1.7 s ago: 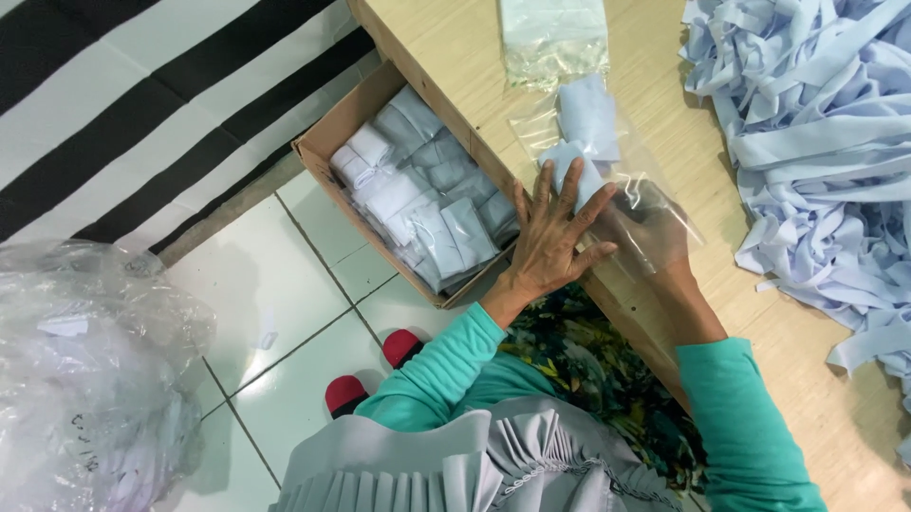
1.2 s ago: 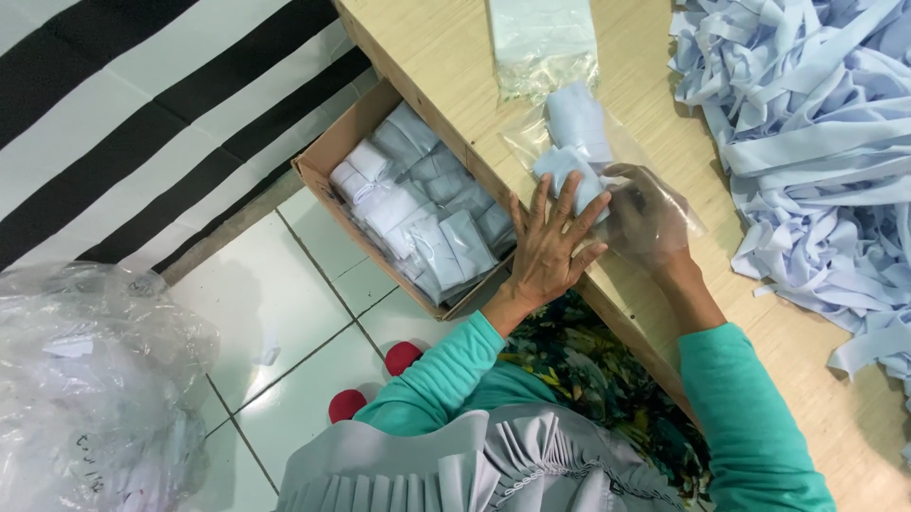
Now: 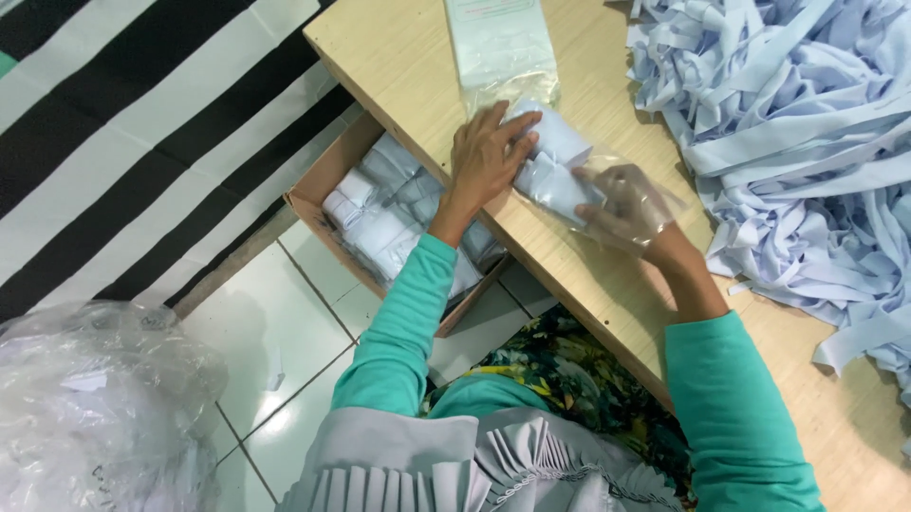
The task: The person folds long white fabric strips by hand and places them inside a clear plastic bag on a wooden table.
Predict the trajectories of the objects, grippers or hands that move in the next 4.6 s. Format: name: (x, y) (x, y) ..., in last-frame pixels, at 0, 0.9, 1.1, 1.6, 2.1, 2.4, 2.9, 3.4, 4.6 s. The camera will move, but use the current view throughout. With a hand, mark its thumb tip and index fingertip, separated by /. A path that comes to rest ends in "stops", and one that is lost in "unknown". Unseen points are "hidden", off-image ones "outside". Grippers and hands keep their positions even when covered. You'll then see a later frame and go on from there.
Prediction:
clear plastic bag with folded fabric: (567, 174) (584, 203) (583, 198) (576, 195) (563, 185) (560, 183) (562, 178) (582, 191) (660, 124)
left hand: (532, 135)/(536, 113) (547, 182)/(533, 160) (554, 187)/(532, 162) (569, 210)/(563, 161) (576, 222)/(573, 168) (581, 223)/(574, 170) (588, 217)/(579, 175) (579, 182)/(586, 147) (617, 121)/(609, 114)
right hand: (578, 208)/(577, 171) (622, 231)/(612, 212) (598, 220)/(600, 201) (597, 238)/(585, 221) (582, 251)/(550, 199) (603, 226)/(570, 190) (702, 183)/(665, 213) (690, 180)/(685, 198) (733, 133)/(726, 114)

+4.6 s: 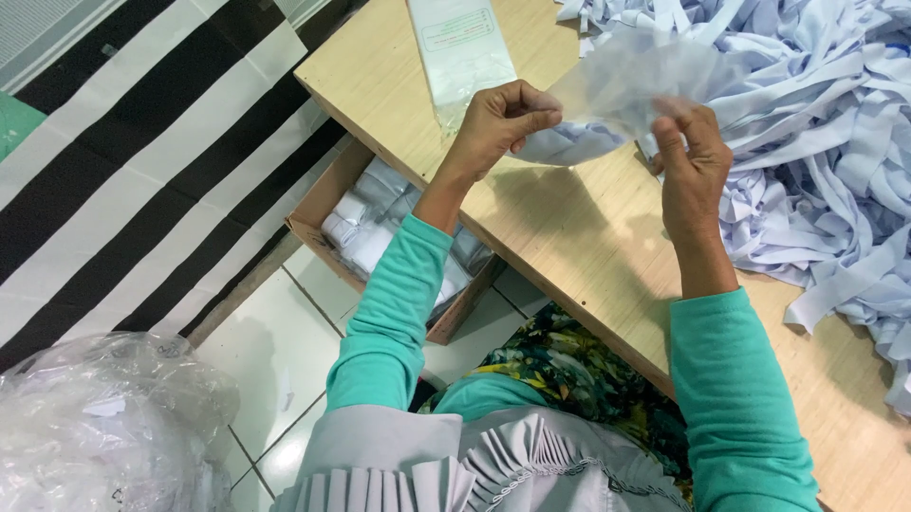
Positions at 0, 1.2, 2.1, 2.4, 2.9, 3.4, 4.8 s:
clear plastic bag with folded fabric: (598, 117) (573, 150) (438, 258) (406, 261) (390, 227) (402, 220) (444, 215)
left hand: (559, 117)/(552, 113) (544, 141)/(527, 102) (433, 288)/(424, 231) (413, 280)/(403, 269) (392, 238)/(360, 235) (405, 238)/(392, 215) (731, 152)/(746, 160)
right hand: (662, 117)/(655, 102) (604, 148)/(636, 111) (461, 270)/(461, 255) (409, 270)/(427, 249) (394, 268)/(391, 242) (426, 263)/(416, 255) outside

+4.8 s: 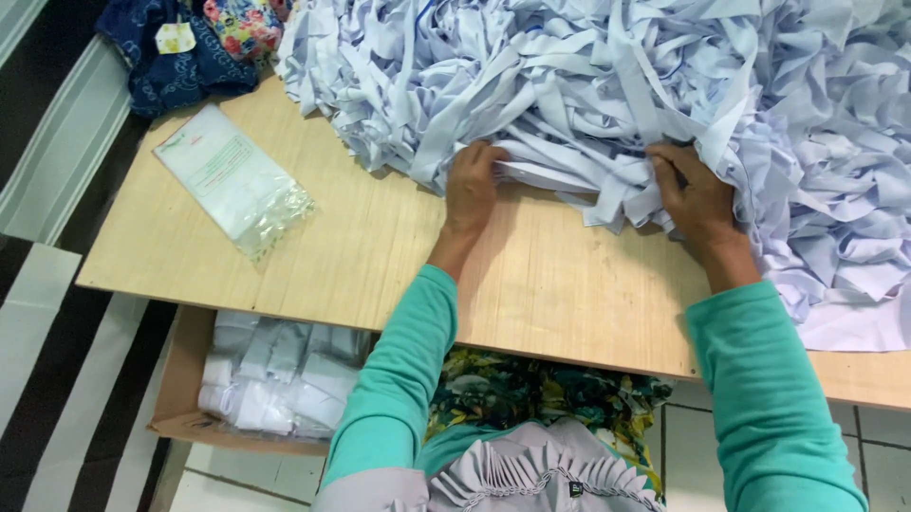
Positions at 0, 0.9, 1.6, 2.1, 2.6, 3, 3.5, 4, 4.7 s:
white fabric strip with blue mark: hidden hidden hidden hidden hidden hidden (629, 148) (605, 176) (540, 234)
left hand: (492, 158)/(505, 159) (541, 192)/(549, 163) (543, 196)/(553, 181) (530, 183)/(536, 168) (545, 200)/(549, 177) (525, 177)/(523, 167) (509, 166)/(509, 156) (540, 230)/(551, 221) (425, 308)/(423, 280)
right hand: (660, 158)/(649, 147) (542, 223)/(533, 217) (544, 208)/(525, 195) (596, 184)/(583, 184) (538, 230)/(534, 224) (687, 132)/(678, 120) (570, 201)/(561, 200) (525, 264)/(511, 262) (639, 189)/(604, 171)

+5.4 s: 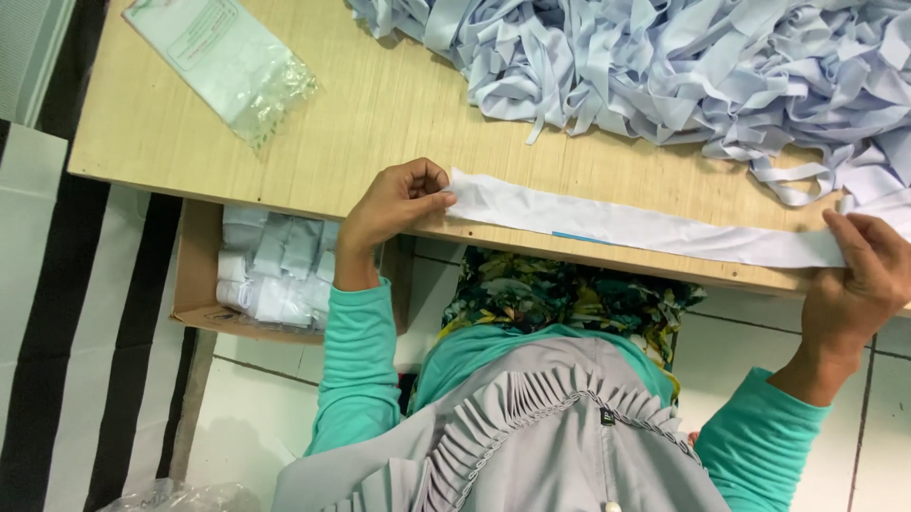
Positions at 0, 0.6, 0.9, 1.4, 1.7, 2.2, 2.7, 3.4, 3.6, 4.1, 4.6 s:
white fabric strip with blue mark: (641, 229) (654, 224) (571, 210) (563, 208) (566, 210) (581, 224) (572, 222) (579, 218) (584, 217) (585, 230) (585, 230)
white fabric strip: hidden hidden hidden hidden hidden hidden hidden hidden hidden outside (812, 48)
left hand: (453, 198)/(445, 193) (463, 194)/(462, 177) (536, 216)/(540, 195) (463, 191)/(465, 178) (447, 175)/(434, 171) (451, 202)/(447, 195) (426, 213)/(436, 200) (549, 230)/(549, 216) (542, 207)/(570, 199) (650, 158)/(690, 148) (686, 149)/(694, 156)
right hand: (843, 261)/(838, 208) (860, 245)/(860, 235) (637, 195)/(603, 191) (669, 233)/(672, 224) (692, 234)/(722, 214) (699, 237)/(713, 249) (698, 236)/(722, 226) (700, 237)/(724, 223) (731, 222)/(743, 212) outside (725, 131)/(727, 139)

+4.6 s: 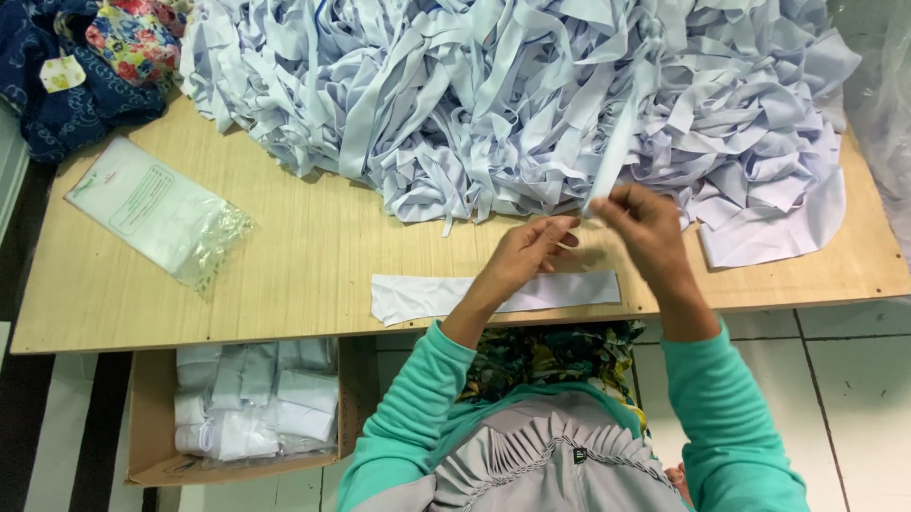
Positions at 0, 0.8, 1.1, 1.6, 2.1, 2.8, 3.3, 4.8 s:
white fabric strip: (621, 135) (566, 209) (523, 258) (516, 287) (513, 282) (510, 282) (503, 280) (503, 282)
left hand: (563, 220)/(576, 220) (520, 278)/(516, 245) (502, 290)/(521, 250) (497, 292)/(504, 250) (486, 267)/(496, 240) (416, 281)/(424, 257) (404, 284)/(407, 257) (393, 281)/(395, 252)
right hand: (586, 201)/(591, 206) (587, 222)/(575, 197) (537, 249)/(515, 228) (526, 269)/(521, 269) (541, 280)/(527, 265) (603, 288)/(578, 260) (598, 264)/(582, 238) (604, 266)/(599, 243)

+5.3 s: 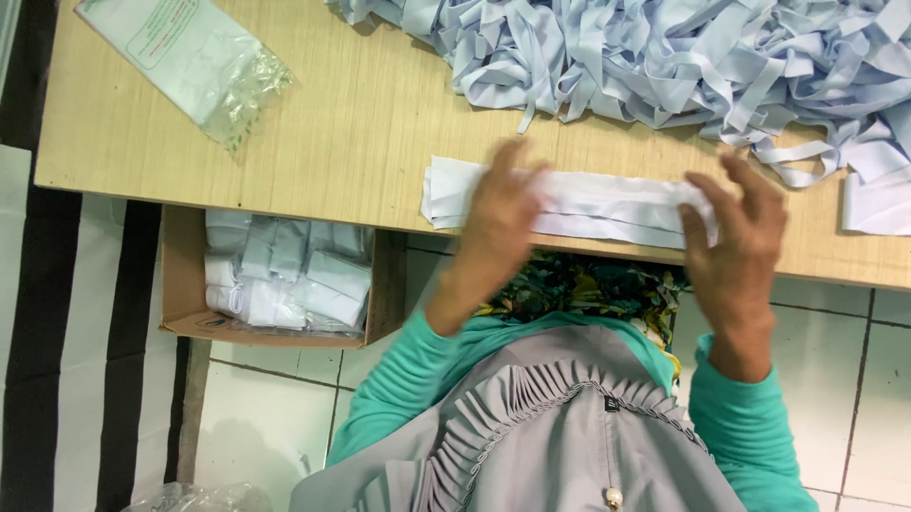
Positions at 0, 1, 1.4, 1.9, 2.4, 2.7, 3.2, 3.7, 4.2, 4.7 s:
wide white fabric strip: hidden hidden hidden hidden outside outside (833, 41) (757, 117) (651, 171) (584, 187)
left hand: (531, 196)/(550, 175) (530, 245)/(478, 189) (518, 250)/(477, 184) (667, 231)/(670, 152) (795, 64)/(805, 14) (821, 43)/(798, 19) (726, 116)/(716, 88) (640, 151)/(676, 140) (540, 166)/(578, 136) (414, 160)/(429, 140)
right hand: (685, 202)/(693, 172) (606, 236)/(623, 177) (625, 240)/(642, 175) (822, 66)/(850, 21) outside (740, 125)/(753, 100) (699, 180)/(706, 140) (751, 145)/(753, 91) (743, 181)/(740, 154) (717, 205)/(710, 166)

